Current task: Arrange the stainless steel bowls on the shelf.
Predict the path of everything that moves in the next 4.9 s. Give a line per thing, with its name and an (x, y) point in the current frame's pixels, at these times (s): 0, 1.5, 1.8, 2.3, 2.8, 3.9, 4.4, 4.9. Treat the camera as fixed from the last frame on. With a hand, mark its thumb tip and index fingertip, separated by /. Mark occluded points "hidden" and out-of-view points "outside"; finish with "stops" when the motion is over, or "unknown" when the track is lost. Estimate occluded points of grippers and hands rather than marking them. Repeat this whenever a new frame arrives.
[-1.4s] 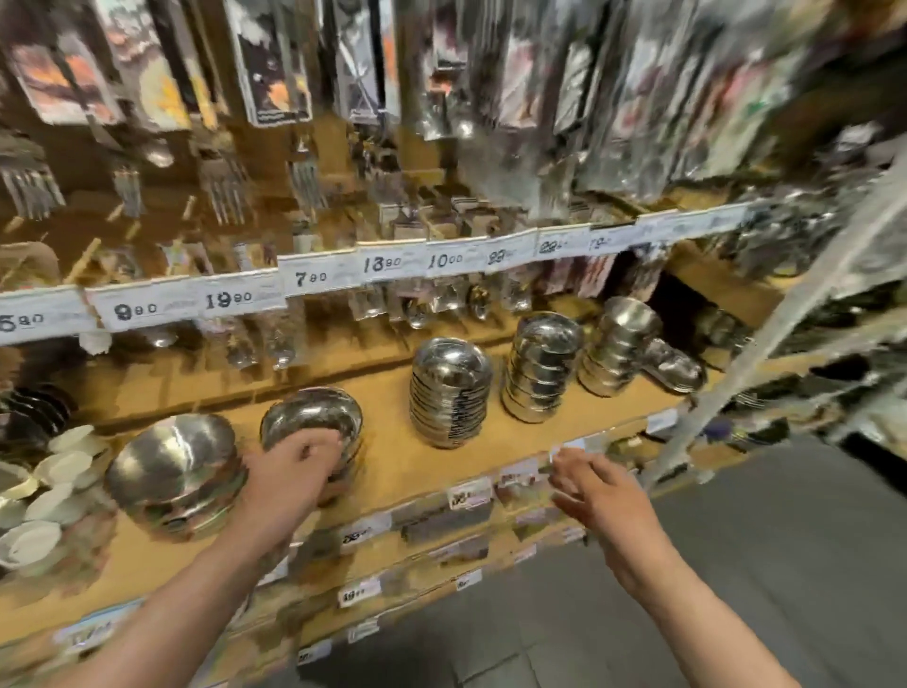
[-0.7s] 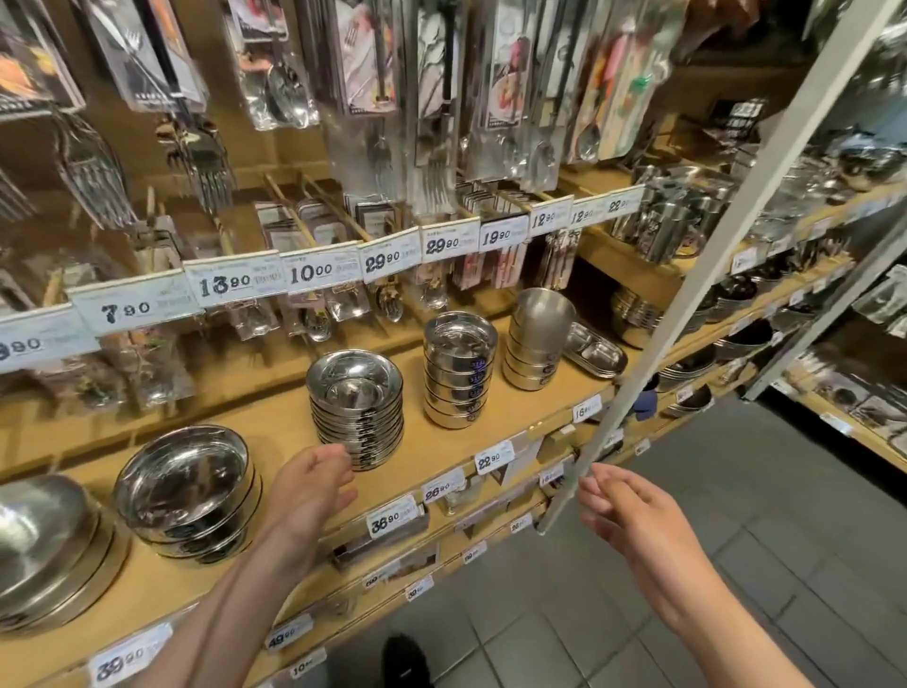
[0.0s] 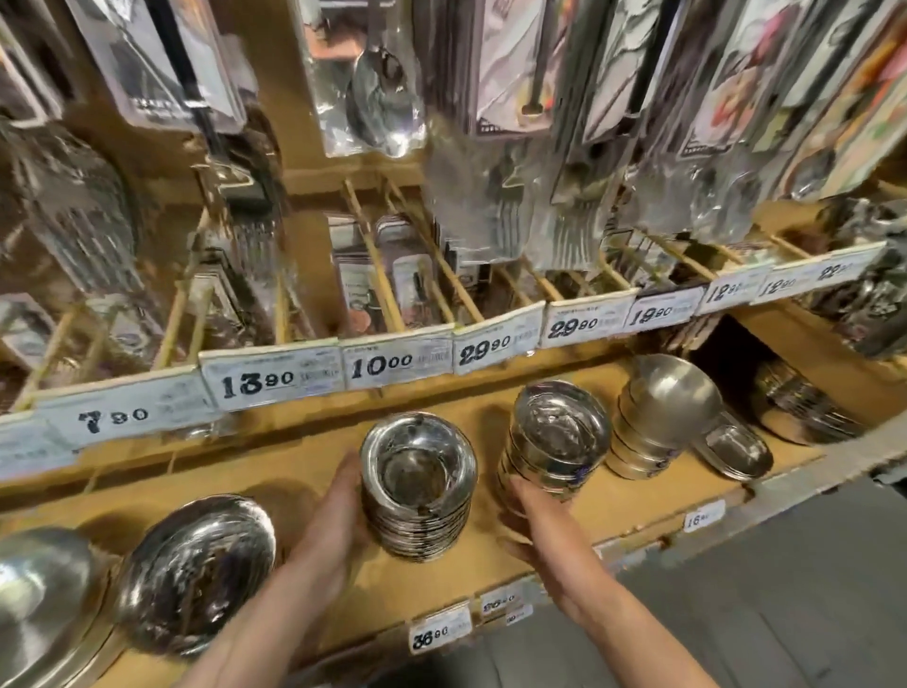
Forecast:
tall stack of shallow steel bowls: (418, 485) (407, 507) (402, 518) (394, 524) stops
stack of polished steel bowls with purple labels: (553, 444) (553, 444) (553, 444) (553, 444) (553, 444) (469, 411) (461, 410) (461, 410)
left hand: (357, 455)/(395, 469) (338, 470)/(356, 473) (327, 479)/(350, 486) (318, 551)/(347, 555) (496, 559)/(502, 558) (478, 482)/(446, 442) (501, 495)/(466, 466) (631, 479)/(632, 444)
right hand: (511, 474)/(491, 471) (471, 466)/(443, 474) (465, 479)/(433, 494) (466, 505)/(450, 511) (609, 526)/(592, 520) (507, 478)/(481, 431) (534, 495)/(522, 449) (683, 497)/(682, 467)

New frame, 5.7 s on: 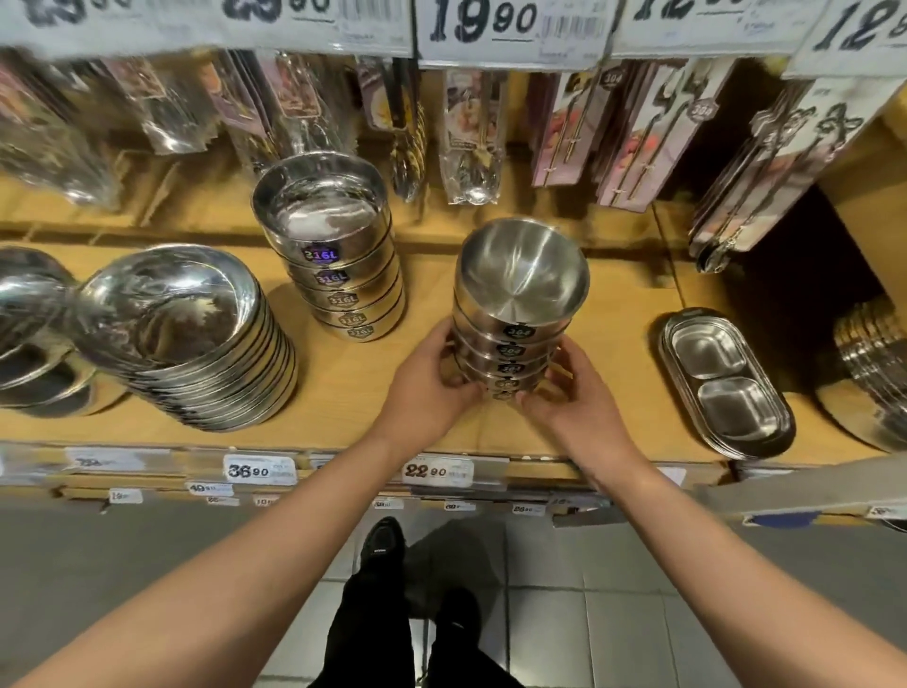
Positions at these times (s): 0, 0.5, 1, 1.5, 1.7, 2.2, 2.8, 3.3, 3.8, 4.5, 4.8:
tall stack of shallow steel bowls: (187, 336) (187, 336) (187, 336) (187, 336) (187, 336) (193, 338) (145, 403) (369, 639) (599, 432) (598, 277) (596, 271)
stack of brushed steel bowls with dark labels: (514, 306) (398, 314) (384, 323) stops
left hand: (494, 390)/(481, 319) (389, 400)/(374, 338) (377, 408)/(354, 338) (195, 444)/(198, 421) (99, 417)/(110, 384) (118, 300)/(164, 321) (22, 342)/(126, 365) (199, 557)/(339, 554) (528, 356)/(584, 387) (534, 240)/(578, 255) (529, 264)/(557, 268)
right hand: (504, 389)/(532, 328) (423, 397)/(440, 335) (413, 406)/(420, 334) (325, 446)/(324, 428) (272, 388)/(290, 357) (249, 310)/(223, 309) (218, 381)/(189, 379) (511, 667)/(452, 574) (729, 421)/(644, 405) (662, 264)/(612, 268) (650, 292)/(619, 289)

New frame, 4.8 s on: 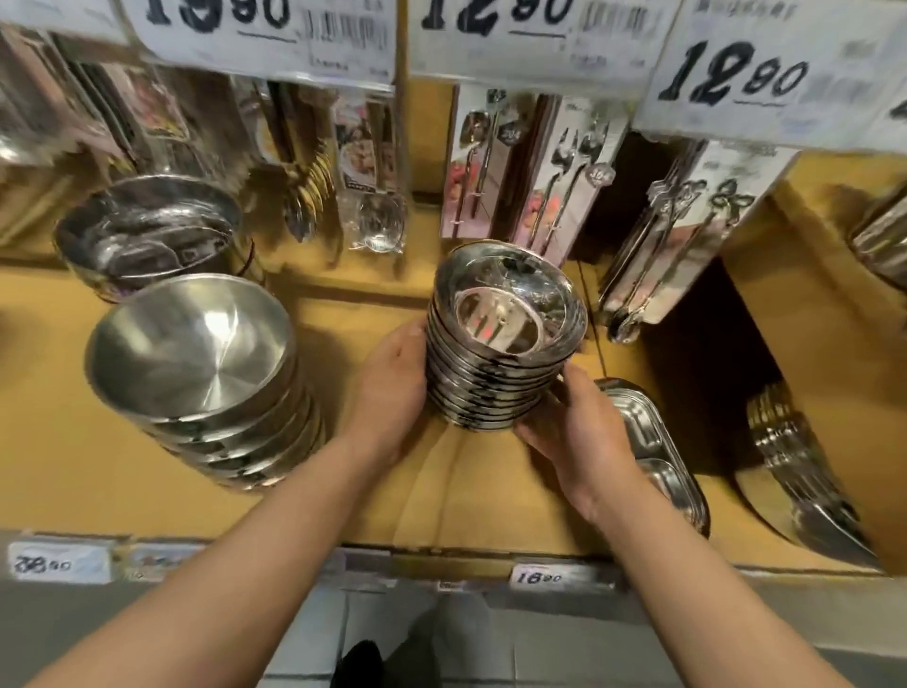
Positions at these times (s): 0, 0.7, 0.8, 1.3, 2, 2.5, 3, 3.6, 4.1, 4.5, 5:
stack of brushed steel bowls with dark labels: (208, 382) (208, 382) (208, 382) (208, 382) (208, 382) (208, 382) (208, 382) (208, 382) (208, 382) (241, 375) (324, 350)
left hand: (425, 321)/(460, 328) (424, 365)/(437, 326) (425, 365)/(445, 325) (434, 359)/(451, 310) (435, 360)/(443, 312) (411, 474)/(422, 435) (125, 503)/(156, 483) outside/(22, 415) (101, 475)/(124, 396) (229, 475)/(229, 384) (278, 444)/(280, 357)
right hand: (559, 361)/(528, 354) (559, 366)/(526, 348) (555, 370)/(528, 343) (541, 372)/(524, 332) (546, 371)/(527, 321) (547, 450)/(530, 432) (455, 454)/(437, 442) (270, 498)/(267, 485) (282, 481)/(310, 444) (219, 483)/(255, 390) (306, 449)/(371, 374)

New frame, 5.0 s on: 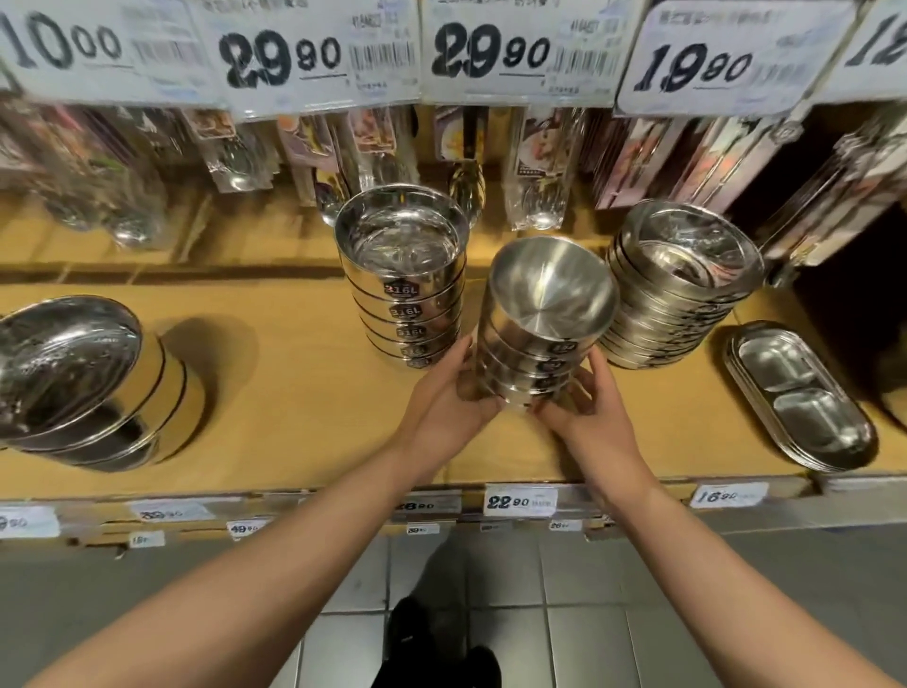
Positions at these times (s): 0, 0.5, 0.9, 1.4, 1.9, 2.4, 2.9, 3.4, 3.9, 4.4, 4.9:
tall stack of shallow steel bowls: (679, 282) (679, 282) (679, 282) (679, 282) (679, 282) (679, 282) (679, 282) (679, 282) (673, 283) (686, 294) (704, 292)
stack of polished steel bowls with purple labels: (404, 275) (404, 275) (405, 270) (328, 281) (313, 290) stops
stack of brushed steel bowls with dark labels: (543, 321) (539, 320) (539, 320) (539, 320) (539, 320) (527, 307) (490, 275) (489, 285) stops
left hand: (505, 403)/(502, 331) (381, 387)/(346, 321) (387, 360)/(380, 303) (316, 373)/(303, 314) (381, 445)/(379, 414) (500, 387)/(508, 342) (471, 363)/(463, 312) (470, 405)/(434, 362) (677, 359)/(658, 283) (656, 367)/(642, 305) (721, 287)/(669, 230)
right hand: (525, 405)/(561, 338) (415, 401)/(432, 360) (396, 358)/(429, 310) (345, 377)/(355, 330) (477, 468)/(478, 435) (510, 393)/(540, 333) (475, 354)/(508, 296) (556, 398)/(566, 367) (652, 368)/(681, 308) (674, 379)/(693, 325) (761, 305)/(760, 255)

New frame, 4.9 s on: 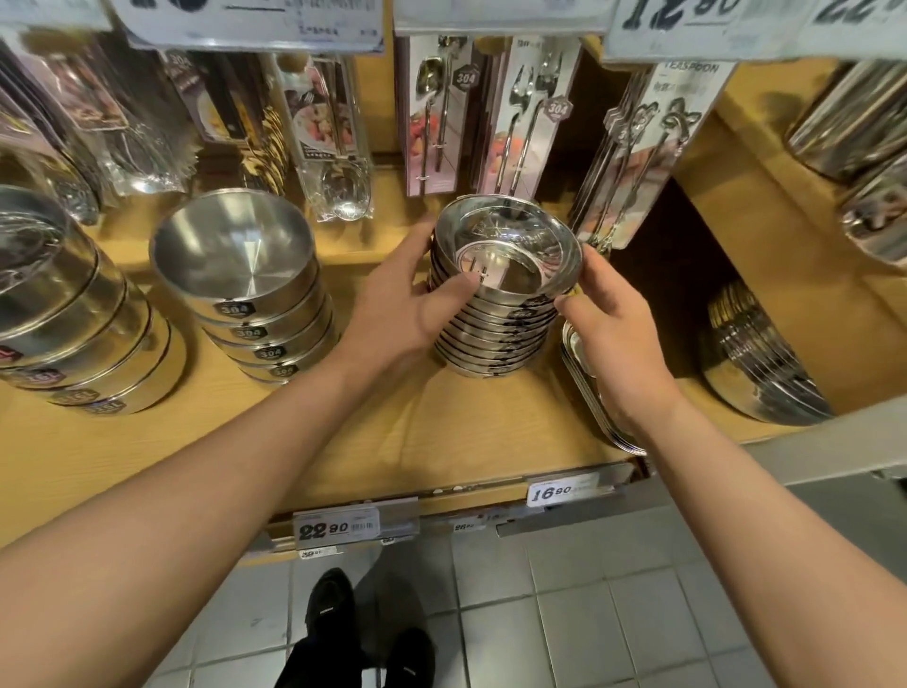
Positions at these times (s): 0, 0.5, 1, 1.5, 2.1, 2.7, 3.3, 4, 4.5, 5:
stack of polished steel bowls with purple labels: (78, 304) (78, 304) (78, 304) (78, 304) (78, 304) (78, 304) (78, 304) (33, 304) (11, 311) (11, 311)
stack of brushed steel bowls with dark labels: (244, 284) (244, 284) (244, 284) (244, 284) (244, 284) (279, 291) (299, 300) stops
left hand: (495, 274)/(458, 215) (468, 267)/(468, 223) (475, 299)/(441, 219) (386, 412)/(378, 354) (267, 390)/(257, 332) (281, 396)/(277, 337) (82, 468)/(76, 430) (41, 417)/(19, 340) outside outside
right hand: (553, 291)/(550, 239) (548, 300)/(556, 244) (546, 309)/(554, 251) (531, 392)/(543, 355) (305, 381)/(343, 315) (327, 389)/(329, 338) (222, 452)/(234, 409) (102, 414)/(124, 357) (1, 507)/(65, 447) outside

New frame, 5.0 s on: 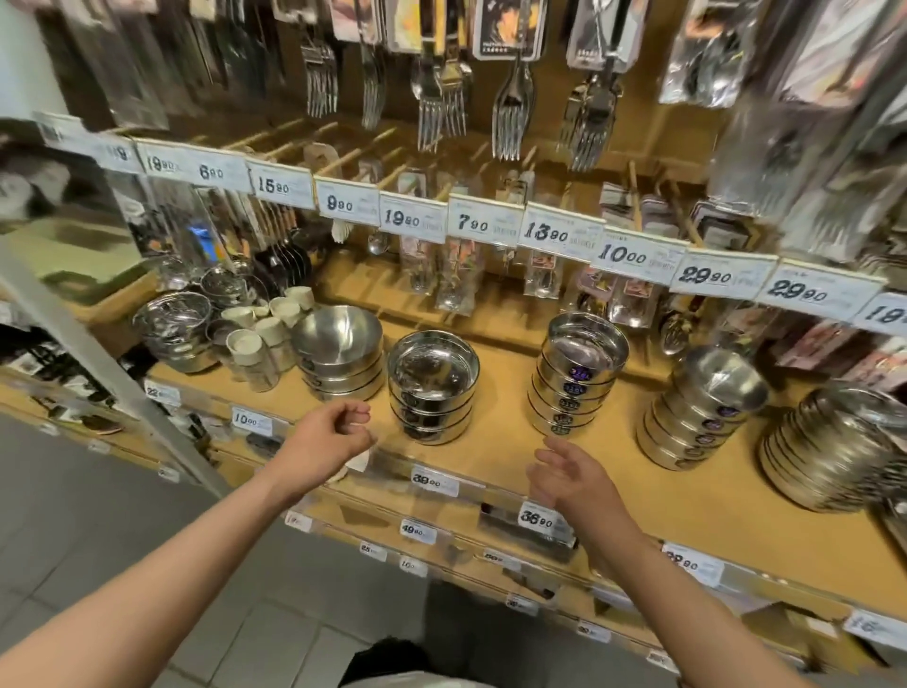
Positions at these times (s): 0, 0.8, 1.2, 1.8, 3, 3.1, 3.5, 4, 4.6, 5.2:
stack of three wide polished steel bowls: (432, 386) (432, 379) (441, 388) (487, 419) (488, 412) (488, 412) (488, 412) (488, 412) (488, 412) (460, 405)
stack of three wide brushed steel bowls: (340, 352) (340, 352) (340, 352) (340, 352) (340, 352) (340, 352) (359, 344) (425, 343) stops
left hand: (371, 437)/(371, 415) (382, 375)/(393, 340) (399, 344)/(414, 351) (444, 378)/(465, 378) (286, 362)/(292, 367) (280, 341)/(297, 348) (328, 341)/(329, 343) (391, 339)/(398, 343) (430, 393)/(441, 397) (413, 384)/(433, 389)
right hand: (524, 462)/(539, 433) (458, 399)/(482, 387) (470, 382)/(454, 379) (523, 427)/(507, 411) (379, 392)/(370, 390) (377, 375)/(382, 379) (384, 361)/(379, 354) (451, 363)/(464, 355) (515, 491)/(502, 474) (505, 413)/(479, 409)

